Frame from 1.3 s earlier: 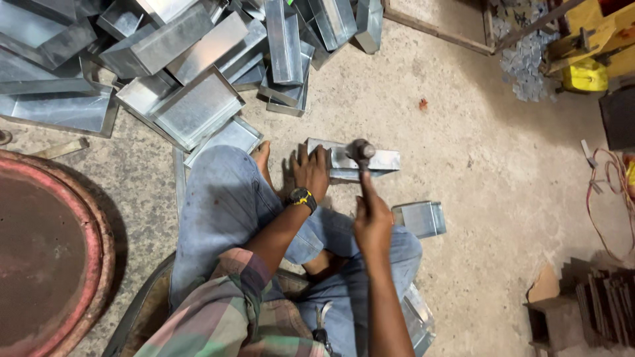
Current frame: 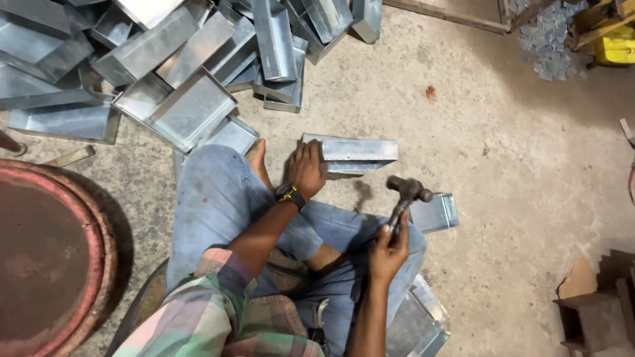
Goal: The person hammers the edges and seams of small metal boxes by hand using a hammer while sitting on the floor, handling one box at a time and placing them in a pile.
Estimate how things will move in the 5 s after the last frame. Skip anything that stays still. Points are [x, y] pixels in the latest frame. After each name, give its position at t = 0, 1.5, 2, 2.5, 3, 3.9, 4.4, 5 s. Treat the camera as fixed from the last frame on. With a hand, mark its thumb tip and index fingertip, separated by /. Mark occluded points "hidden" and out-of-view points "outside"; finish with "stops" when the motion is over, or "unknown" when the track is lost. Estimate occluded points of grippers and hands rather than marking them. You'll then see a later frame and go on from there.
ball-peen hammer: [401, 208] [346, 174] [372, 175] [387, 174] [389, 200] [382, 196] [360, 201] [364, 179]
small sheet-metal box: [357, 155] [357, 151] [348, 147] [354, 149] [349, 142] hidden hidden hidden
small sheet-metal box: [433, 213] [433, 213] [433, 213] [433, 213] [433, 213] [433, 213] [433, 213] [410, 196]
left hand: [327, 163]/[316, 140] [319, 155]/[316, 145] [319, 142]/[323, 123] [348, 135]/[352, 129] [335, 137]/[343, 122] outside [389, 178]/[398, 171] [387, 187]/[383, 188]
right hand: [384, 223]/[404, 208] [345, 203]/[354, 180] [363, 207]/[380, 186] [377, 198]/[397, 179] [381, 209]/[393, 198] [376, 201]/[389, 190] [353, 217]/[359, 201] [343, 218]/[347, 210]

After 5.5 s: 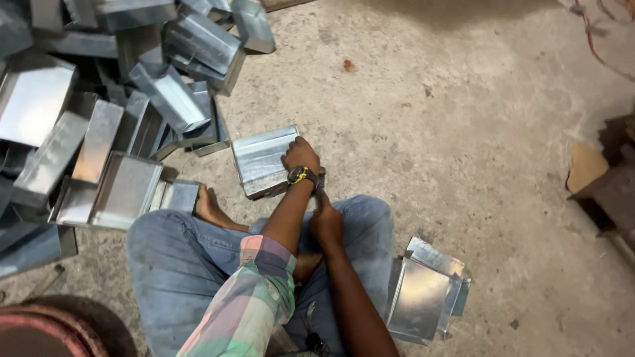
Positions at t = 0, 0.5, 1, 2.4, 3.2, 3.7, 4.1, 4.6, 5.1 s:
ball-peen hammer: [320, 188] [329, 160] [325, 163] [332, 168] [336, 145] [334, 153] [327, 152] [314, 157] [331, 156]
small sheet-metal box: [266, 156] [268, 148] [269, 147] [277, 171] [268, 142] [266, 146] [266, 154] [270, 166] [272, 163]
left hand: [308, 151]/[301, 145] [271, 144]/[251, 121] [272, 142]/[252, 117] [272, 150]/[264, 150] [279, 148]/[252, 120] [281, 152]/[252, 125] [280, 162]/[254, 133] [283, 172]/[260, 144] [263, 143]/[263, 146]
right hand: [317, 210]/[320, 191] [328, 191]/[336, 168] [322, 180]/[325, 161] [330, 185]/[334, 165] [326, 179]/[333, 165] [331, 182]/[340, 162] [328, 184]/[334, 166] [316, 173]/[319, 156] [331, 180]/[338, 164]

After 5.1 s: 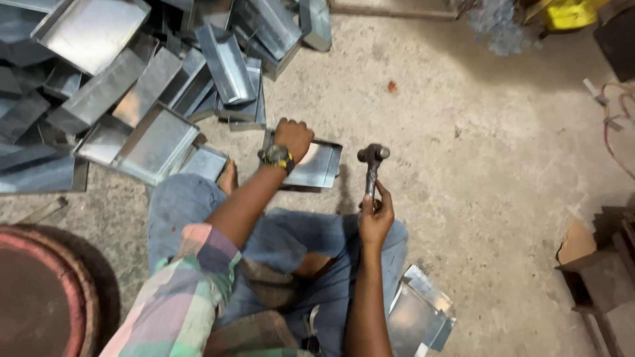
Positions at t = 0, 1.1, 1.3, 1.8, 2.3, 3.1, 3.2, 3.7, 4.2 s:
ball-peen hammer: [372, 176] [332, 184] [318, 183] [325, 178] [347, 179] [410, 182] [365, 168] [356, 180] [370, 183]
small sheet-metal box: [306, 162] [323, 139] [321, 140] [322, 130] [322, 140] [293, 165] stops
left hand: [303, 140]/[302, 143] [350, 131]/[325, 106] [352, 134]/[327, 105] [354, 132]/[327, 101] [313, 129]/[313, 103] [256, 169]/[252, 145] stops
right hand: [365, 197]/[375, 184] [329, 199]/[335, 185] [319, 189]/[323, 174] [327, 192]/[332, 179] [344, 197]/[352, 184] [383, 202]/[396, 190] [361, 189]/[371, 171] [356, 205]/[365, 187] [368, 209]/[380, 186]

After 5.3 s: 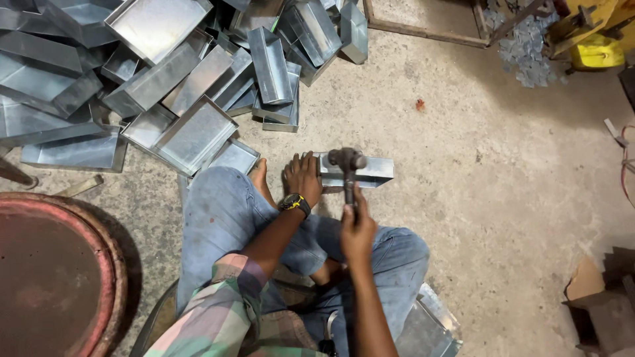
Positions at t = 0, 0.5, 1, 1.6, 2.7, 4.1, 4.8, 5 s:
ball-peen hammer: [349, 180] [381, 178] [388, 186] [425, 174] [380, 174] [401, 196] [342, 178] [380, 178]
small sheet-metal box: [355, 170] [347, 162] [346, 165] [355, 163] [327, 167] [325, 161] [335, 160] [340, 157]
left hand: [320, 175]/[313, 153] [316, 172]/[308, 149] [312, 173]/[305, 150] [346, 148]/[347, 142] [330, 163]/[330, 157] [292, 171]/[284, 153] [301, 171]/[294, 151] [310, 155]/[312, 139]
right hand: [347, 204]/[358, 183] [370, 204]/[383, 184] [372, 206]/[385, 192] [413, 199]/[430, 175] [383, 193]/[395, 173] [389, 213]/[409, 196] [343, 205]/[354, 182] [374, 206]/[388, 184]

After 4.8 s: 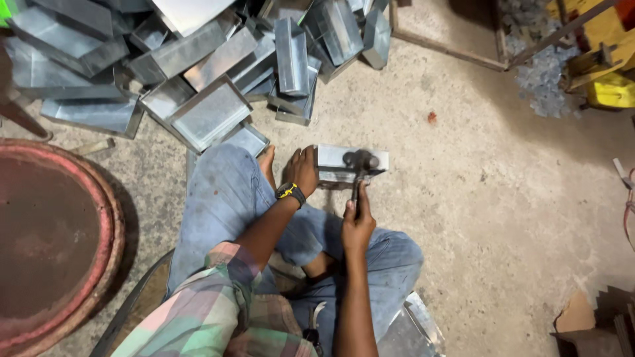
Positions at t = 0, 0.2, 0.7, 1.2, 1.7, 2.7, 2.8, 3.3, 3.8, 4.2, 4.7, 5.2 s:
ball-peen hammer: [358, 178] [396, 183] [422, 190] [419, 191] [361, 183] [401, 196] [401, 196] [372, 220] [363, 226] [362, 228] [365, 228] [375, 227]
small sheet-metal box: [351, 162] [358, 159] [366, 170] [356, 164] [359, 165] outside outside hidden hidden hidden hidden hidden
flat metal sheet with folded flaps: [409, 332] [409, 332] [409, 332] [409, 332] [409, 332] [409, 332] [409, 332] [409, 332] [409, 332] [409, 332] [450, 351] [378, 179]
left hand: [316, 168]/[313, 148] [329, 153]/[333, 137] [368, 156]/[370, 151] [329, 159]/[336, 140] [320, 172]/[322, 149] outside outside [315, 163]/[315, 145] [319, 161]/[306, 147] [449, 338]/[459, 323] [450, 314]/[452, 314] [405, 153]/[408, 154]
right hand: [355, 205]/[370, 184] [386, 209]/[403, 189] [414, 214]/[430, 194] [407, 217]/[426, 196] [355, 207]/[371, 186] [388, 208]/[406, 198] [387, 207]/[405, 197] [363, 220]/[367, 213] [349, 231]/[364, 225] [349, 234]/[360, 230] [350, 241]/[366, 227] [364, 236]/[375, 227]

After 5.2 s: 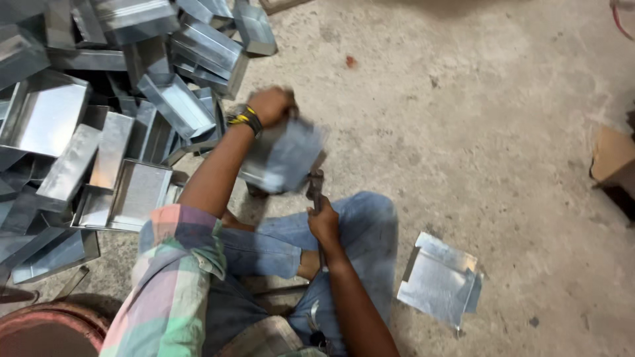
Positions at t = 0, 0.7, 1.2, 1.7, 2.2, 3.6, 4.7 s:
ball-peen hammer: [316, 196] [317, 201] [318, 176] [281, 166] [299, 164] [297, 143] [397, 184]
flat metal sheet with folded flaps: [283, 154] [271, 171] [238, 168] [233, 163] [233, 162] [225, 169] [236, 166]
left hand: [292, 115]/[298, 113] [238, 167]/[218, 160] [210, 156]/[201, 139] [209, 151]/[202, 138] [202, 147]/[195, 136] [191, 161]/[184, 144] [204, 169]/[189, 148]
right hand: [309, 210]/[317, 196] [310, 206]/[317, 198] [316, 202]/[326, 181] [291, 182]/[288, 158] [295, 193]/[304, 165] [290, 170]/[298, 145] [333, 213]/[349, 190]

